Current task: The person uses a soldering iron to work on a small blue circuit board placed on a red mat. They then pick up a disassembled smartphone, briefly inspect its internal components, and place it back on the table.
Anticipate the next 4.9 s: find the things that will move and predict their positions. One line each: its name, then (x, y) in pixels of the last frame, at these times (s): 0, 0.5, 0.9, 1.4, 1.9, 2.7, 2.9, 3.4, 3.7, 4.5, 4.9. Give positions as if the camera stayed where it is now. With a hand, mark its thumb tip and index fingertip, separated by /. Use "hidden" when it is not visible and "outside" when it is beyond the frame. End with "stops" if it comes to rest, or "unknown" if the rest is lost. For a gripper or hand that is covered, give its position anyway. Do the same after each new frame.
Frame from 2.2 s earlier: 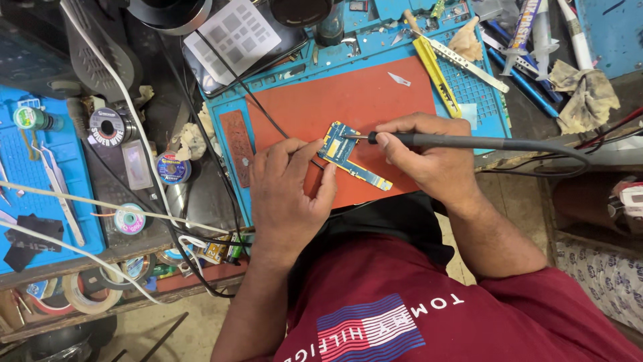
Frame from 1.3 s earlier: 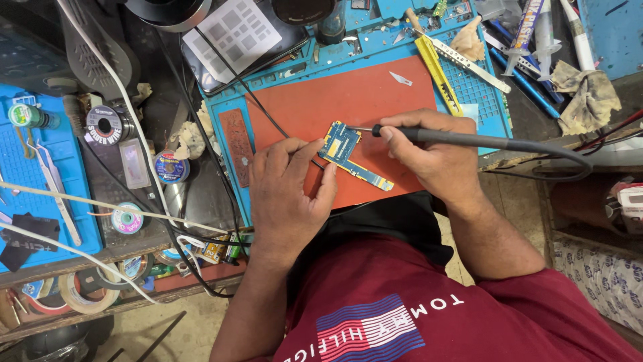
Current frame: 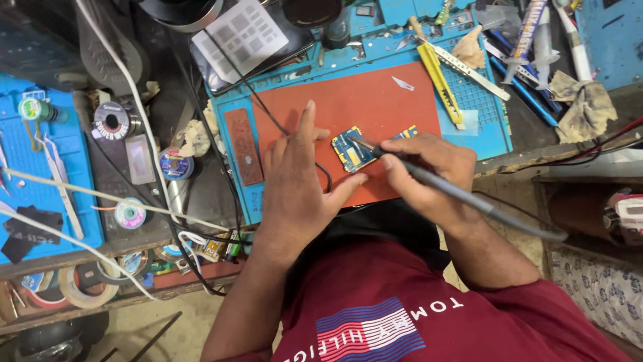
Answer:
soldering iron with grey handle: (437, 182) (422, 188) (423, 187) (422, 185) (422, 186) (427, 189) (433, 190) (439, 183) (437, 179) stops
right hand: (391, 159)/(390, 144) (373, 163)/(378, 149) (374, 162)/(377, 147) (373, 161)/(376, 145) (374, 161)/(377, 147) (378, 164)/(381, 151) (387, 163)/(388, 150) (383, 158)/(387, 144) (380, 155)/(384, 143) (375, 156)/(380, 143) (374, 156)/(380, 143)

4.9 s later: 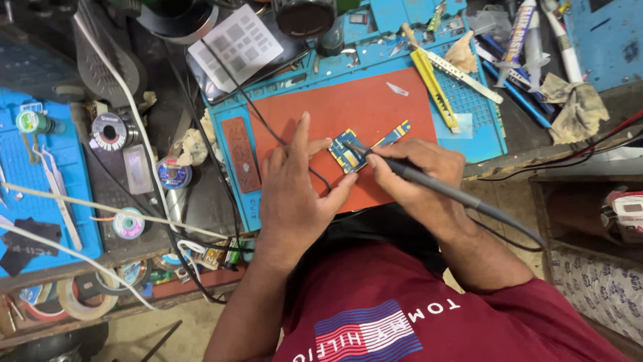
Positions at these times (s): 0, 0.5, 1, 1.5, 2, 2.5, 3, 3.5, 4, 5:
right hand: (371, 161)/(376, 148) (370, 159)/(375, 146) (368, 156)/(373, 144) (367, 154)/(372, 141) (368, 156)/(373, 141) (370, 155)/(375, 142) (371, 157)/(376, 145) (375, 158)/(379, 145) (377, 160)/(381, 148) (383, 154)/(387, 143)

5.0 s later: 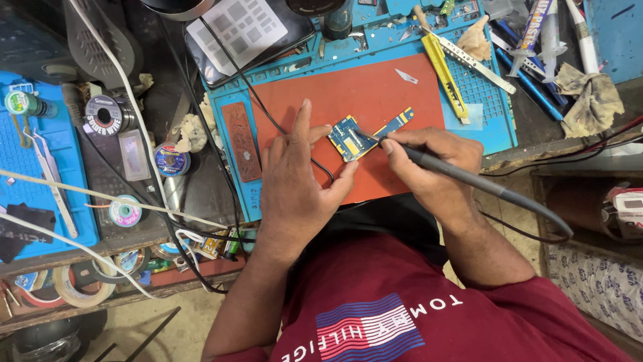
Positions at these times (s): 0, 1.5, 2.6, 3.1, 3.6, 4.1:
soldering iron with grey handle: (448, 170) (437, 179) (440, 180) (440, 181) (449, 185) (458, 176)
right hand: (389, 144)/(394, 133) (386, 159)/(389, 143) (391, 163)/(393, 148) (393, 166)/(394, 152) (397, 168)/(399, 155) (402, 159)/(405, 145)

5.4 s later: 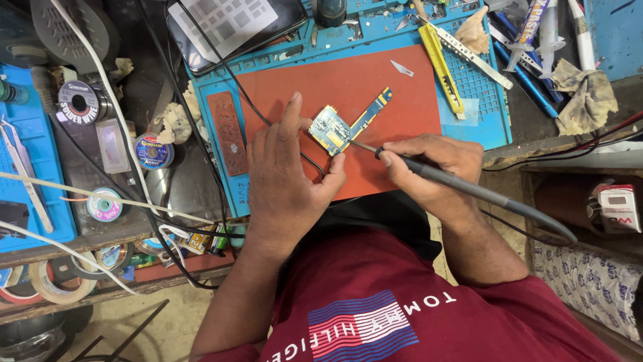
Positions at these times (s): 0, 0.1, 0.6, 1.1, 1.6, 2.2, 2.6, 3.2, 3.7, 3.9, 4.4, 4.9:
soldering iron with grey handle: (444, 178) (445, 177) (441, 178) (439, 177) (439, 176) (445, 185) (440, 187) (441, 187) (443, 189) stops
right hand: (386, 155)/(390, 144) (386, 155)/(391, 143) (384, 155)/(389, 143) (383, 153)/(388, 141) (382, 153)/(386, 139) (390, 164)/(394, 149) (385, 166)/(390, 154) (387, 167)/(391, 152) (389, 170)/(390, 156) (389, 172)/(391, 158) stops

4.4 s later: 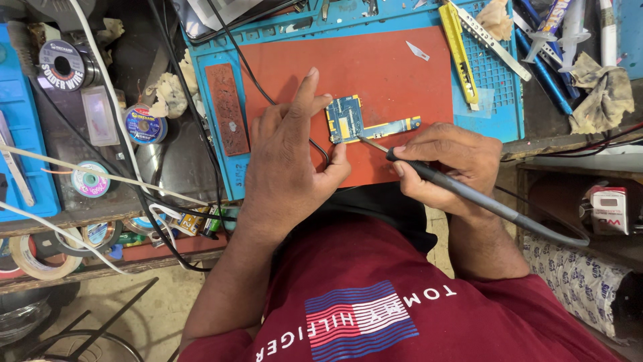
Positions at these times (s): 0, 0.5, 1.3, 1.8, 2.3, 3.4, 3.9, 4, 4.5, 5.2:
soldering iron with grey handle: (453, 185) (453, 185) (447, 178) (445, 174) (445, 173) (441, 169) (442, 170) (441, 170) (447, 178) (443, 170)
right hand: (395, 165)/(400, 150) (395, 164)/(399, 149) (393, 155)/(398, 143) (392, 149)/(397, 134) (391, 148)/(397, 131) (389, 144)/(395, 125) (390, 145)/(396, 127) (389, 145)/(396, 129) (390, 149)/(395, 135) (391, 147)/(397, 130)

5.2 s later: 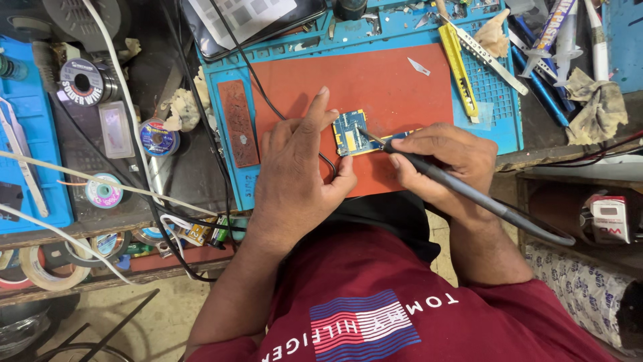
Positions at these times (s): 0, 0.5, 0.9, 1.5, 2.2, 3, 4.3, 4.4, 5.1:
soldering iron with grey handle: (446, 180) (451, 187) (446, 177) (446, 177) (449, 187) (453, 193) (453, 189) (454, 190) (456, 194)
right hand: (396, 158)/(401, 142) (396, 161)/(400, 147) (394, 154)/(401, 136) (394, 153)/(400, 135) (395, 163)/(400, 150) (399, 168)/(401, 155) stops

